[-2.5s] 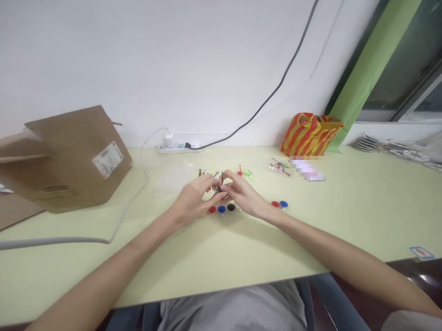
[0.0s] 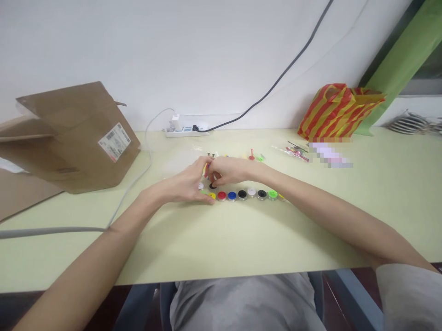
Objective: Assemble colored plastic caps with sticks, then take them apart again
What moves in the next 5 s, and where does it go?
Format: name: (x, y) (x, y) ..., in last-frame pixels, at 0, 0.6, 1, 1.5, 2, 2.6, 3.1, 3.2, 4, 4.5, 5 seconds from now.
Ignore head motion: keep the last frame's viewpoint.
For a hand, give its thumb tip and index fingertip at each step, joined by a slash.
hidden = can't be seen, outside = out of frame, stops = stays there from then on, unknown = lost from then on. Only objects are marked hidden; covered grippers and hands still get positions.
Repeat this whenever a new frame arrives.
yellow plastic cap: hidden hidden hidden (248, 159) (233, 152) (209, 155) (208, 155) (207, 155) (205, 155) (210, 157) (206, 160)
yellow plastic stick: hidden hidden hidden (248, 153) (226, 150) (215, 148) (210, 164) (211, 162) (207, 150) (212, 157) (215, 163)
left hand: (215, 201)/(217, 167) (213, 179)/(215, 168) (211, 177)/(213, 168) (214, 170)/(220, 167) (219, 166)/(218, 163) (215, 161)/(216, 154) (214, 161)/(215, 153) (214, 161)/(215, 149) (211, 159)/(202, 153) (220, 166)/(215, 167) (214, 164)/(203, 158)
right hand: (217, 184)/(216, 186) (215, 185)/(217, 185) (216, 176)/(212, 175) (249, 156)/(252, 157) (221, 147)/(226, 150) (207, 155)/(213, 147) (207, 151)/(213, 149) (206, 147)/(213, 144) (201, 156)/(209, 153) (213, 165)/(217, 161) (215, 156)/(215, 156)

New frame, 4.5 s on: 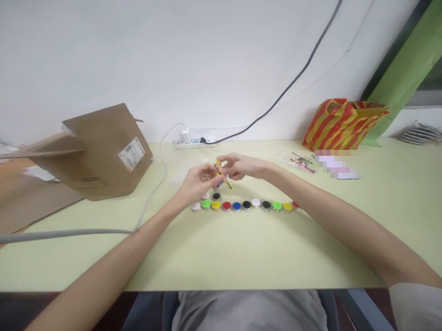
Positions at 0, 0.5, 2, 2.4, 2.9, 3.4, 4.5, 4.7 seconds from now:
yellow plastic cap: (217, 168) (213, 171) (228, 197) stops
red plastic cap: hidden hidden hidden (258, 168) (241, 162) (215, 166) (215, 169) (215, 170)
red plastic stick: hidden hidden hidden (258, 162) (236, 155) (210, 159) (219, 168) (217, 172)
left hand: (226, 177)/(221, 177) (220, 175)/(211, 169) (213, 188)/(220, 197) (213, 186)/(220, 195) (215, 177)/(222, 179) (219, 169)/(218, 171) (222, 174)/(217, 172) (219, 169)/(218, 171)
right hand: (220, 176)/(223, 171) (222, 167)/(221, 167) (234, 186)/(233, 190) (258, 170)/(256, 167) (244, 168)/(232, 156) (215, 172)/(217, 170) (222, 169)/(219, 170) (217, 170)/(216, 172)

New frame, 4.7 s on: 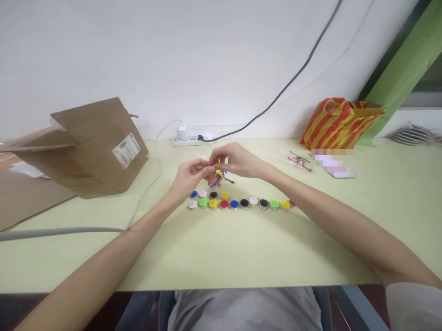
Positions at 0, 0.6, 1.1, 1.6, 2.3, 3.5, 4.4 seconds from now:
red plastic cap: (213, 167) (235, 193) stops
green plastic cap: hidden hidden hidden (261, 163) (247, 161) (214, 165) (214, 166)
green plastic stick: (266, 172) (266, 172) (266, 172) (257, 168) (244, 163) (210, 161) (223, 169)
left hand: (216, 167)/(215, 169) (220, 183)/(226, 186) (223, 185)/(225, 188) (223, 184)/(226, 188) (221, 178)/(222, 182) (221, 173)/(222, 177) (220, 173)/(218, 173)
right hand: (214, 168)/(213, 169) (237, 196)/(239, 193) (250, 173)/(251, 173) (263, 166)/(263, 164) (250, 164)/(250, 161) (217, 172)/(222, 170) (219, 167)/(218, 167)

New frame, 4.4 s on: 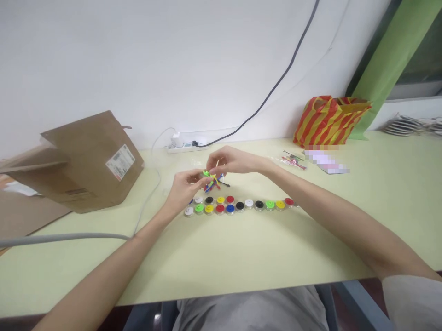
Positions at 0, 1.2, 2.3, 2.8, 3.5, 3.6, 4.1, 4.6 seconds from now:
green plastic cap: (207, 173) (240, 195) stops
clear plastic bag: (289, 161) (289, 161) (289, 161) (289, 161) (289, 161) (289, 161) (289, 161) (276, 156)
left hand: (213, 179)/(212, 178) (223, 199)/(237, 201) (225, 202)/(237, 202) (230, 212)/(249, 212) (226, 205)/(244, 203) (225, 203)/(241, 199) (220, 197)/(232, 196) (220, 196)/(233, 193)
right hand: (212, 173)/(211, 173) (242, 194)/(240, 195) (247, 192)/(249, 187) (253, 210)/(250, 191) (267, 160)/(265, 155) (279, 158)/(275, 149) (280, 160)/(277, 148) (277, 154)/(278, 152)

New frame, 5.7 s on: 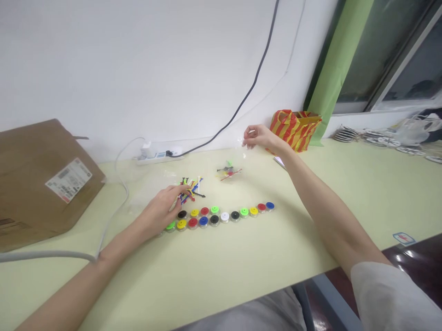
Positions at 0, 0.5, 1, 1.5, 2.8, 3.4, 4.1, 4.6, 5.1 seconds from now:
clear plastic bag: (234, 159) (191, 130) (136, 179) (135, 187) (146, 196) stops
black plastic cap: (227, 169) (221, 172) (223, 172) (225, 171) (212, 216) (224, 188) (197, 196) (226, 196) (228, 206)
black plastic stick: (221, 170) (215, 170) (217, 170) (218, 170) (214, 203) (225, 180) (192, 195) (183, 189) (185, 189)
red plastic cap: (230, 174) (223, 181) stops
red plastic stick: (236, 172) (216, 180) stops
green cap with stick: (229, 165) (235, 181) stops
yellow cap with stick: (224, 176) (215, 178) stops
left hand: (183, 200)/(190, 193) (193, 197)/(198, 192) (143, 177)/(144, 179) (143, 188)/(136, 177) (214, 222)/(215, 217) (186, 194)/(186, 190) (202, 198)/(188, 190) (191, 191)/(183, 193) (187, 194)/(181, 195)
right hand: (244, 145)/(247, 139) (214, 131)/(220, 104) (205, 175)/(200, 161) (223, 173)/(224, 173) (208, 218)/(220, 216) (217, 179)/(219, 185) (198, 200)/(197, 199) (229, 194)/(227, 198) (233, 203)/(229, 209)

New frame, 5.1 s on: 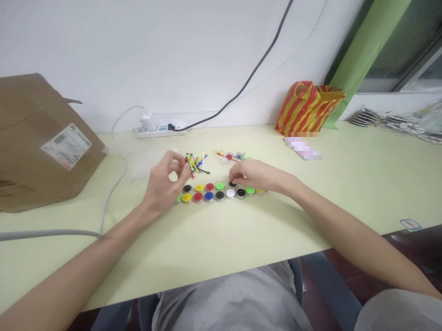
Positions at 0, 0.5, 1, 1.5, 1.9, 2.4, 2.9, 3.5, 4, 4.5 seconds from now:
red plastic cap: (229, 157) (229, 157) (229, 157) (229, 157) (231, 155) (218, 157) (209, 175) (212, 185) (200, 177) hidden
red plastic stick: (222, 154) (222, 154) (222, 154) (222, 154) (223, 155) (210, 149) (203, 167) (212, 174) (220, 159) (197, 170)
green cap with stick: (242, 156) (242, 156) (242, 156) (242, 161) (245, 158) hidden hidden hidden hidden (240, 174)
left hand: (191, 168)/(184, 168) (192, 170)/(185, 170) (211, 200)/(222, 200) (216, 205)/(235, 201) (210, 189)/(229, 182) (206, 176)/(207, 155) (210, 182)/(210, 181) (215, 190)/(214, 193) (205, 182)/(209, 175) (192, 169)/(183, 164)
right hand: (238, 181)/(233, 186) (238, 167)/(231, 171) (235, 160)/(236, 162) (235, 161)/(236, 165) (235, 158)/(234, 161) (220, 163)/(222, 165) (207, 175)/(212, 176) (211, 185)/(218, 187) (217, 166)/(218, 168) (197, 156)/(197, 153)

